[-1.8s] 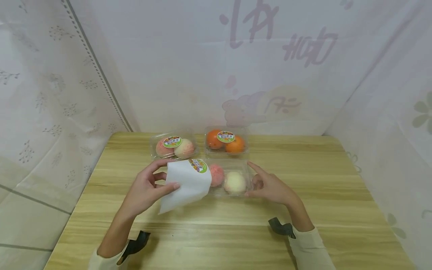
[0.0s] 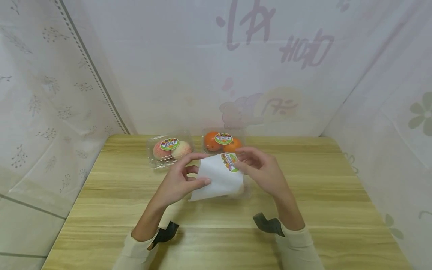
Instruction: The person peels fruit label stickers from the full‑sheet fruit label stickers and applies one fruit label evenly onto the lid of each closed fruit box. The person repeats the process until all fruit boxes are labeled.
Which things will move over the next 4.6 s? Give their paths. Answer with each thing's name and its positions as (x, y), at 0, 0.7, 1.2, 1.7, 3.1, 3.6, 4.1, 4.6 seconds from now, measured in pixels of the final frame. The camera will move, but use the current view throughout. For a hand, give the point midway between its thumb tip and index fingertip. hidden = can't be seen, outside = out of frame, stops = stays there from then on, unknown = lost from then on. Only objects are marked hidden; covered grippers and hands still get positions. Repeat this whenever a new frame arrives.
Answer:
white sticker backing sheet: (217, 177) (216, 177) (219, 182) (215, 176) (215, 181) (215, 182) (213, 182) (209, 180)
oval fruit label sticker: (230, 162) (227, 163) (228, 163) (226, 166) (226, 168) (226, 169) (225, 171) (221, 169)
left hand: (217, 170) (217, 170) (226, 173) (225, 173) (221, 173) (221, 173) (220, 174) (217, 176)

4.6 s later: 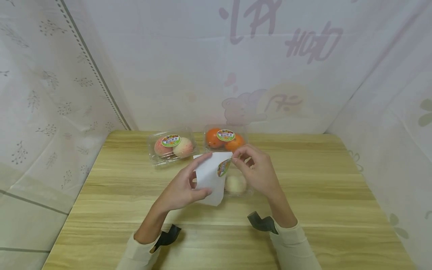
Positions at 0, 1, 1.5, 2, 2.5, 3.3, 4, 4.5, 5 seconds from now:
white sticker backing sheet: (211, 178) (200, 175) (195, 180) (181, 187) (159, 196) (136, 188) stops
left hand: (219, 174) (206, 175) (199, 177) (184, 179) (158, 184) (127, 179) (126, 181) (148, 169) (196, 165)

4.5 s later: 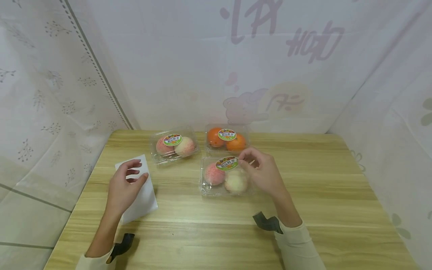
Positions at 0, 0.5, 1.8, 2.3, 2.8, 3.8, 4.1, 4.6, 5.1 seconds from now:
left hand: (150, 167) (197, 163) (227, 160) (225, 158) (225, 159) (225, 162) (225, 163) (227, 166) (226, 168)
right hand: (247, 161) (247, 161) (249, 157) (245, 157) (243, 159) (242, 162) (241, 163) (240, 166) (240, 169)

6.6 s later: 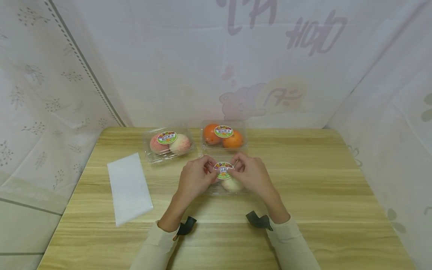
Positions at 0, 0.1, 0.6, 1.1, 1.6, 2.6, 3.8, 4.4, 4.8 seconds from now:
left hand: (224, 170) (224, 170) (225, 170) (225, 170) (224, 170) (223, 170) (222, 170) (220, 171) (213, 168)

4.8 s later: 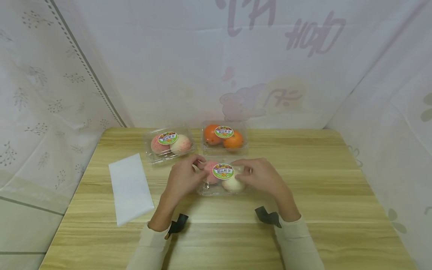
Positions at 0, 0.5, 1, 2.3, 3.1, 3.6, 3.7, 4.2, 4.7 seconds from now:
oval fruit label sticker: (223, 171) (223, 171) (223, 171) (224, 172) (244, 175) (263, 176) (265, 175) (272, 170) (275, 165)
clear plastic box of two peaches: (223, 177) (223, 177) (224, 177) (224, 177) (245, 180) (262, 182) (264, 181) (271, 176) (273, 171)
left hand: (214, 169) (208, 169) (207, 172) (211, 182) (231, 183) (249, 184) (251, 183) (258, 174) (261, 167)
right hand: (242, 172) (252, 170) (254, 174) (256, 185) (277, 191) (295, 194) (298, 194) (304, 190) (306, 184)

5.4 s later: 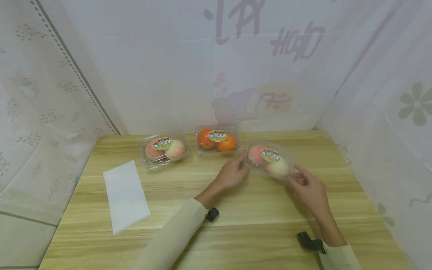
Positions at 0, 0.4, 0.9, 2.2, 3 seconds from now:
left hand: (257, 157) (257, 153) (258, 151) (256, 156) (234, 172)
right hand: (299, 171) (300, 167) (301, 166) (301, 165) (276, 168)

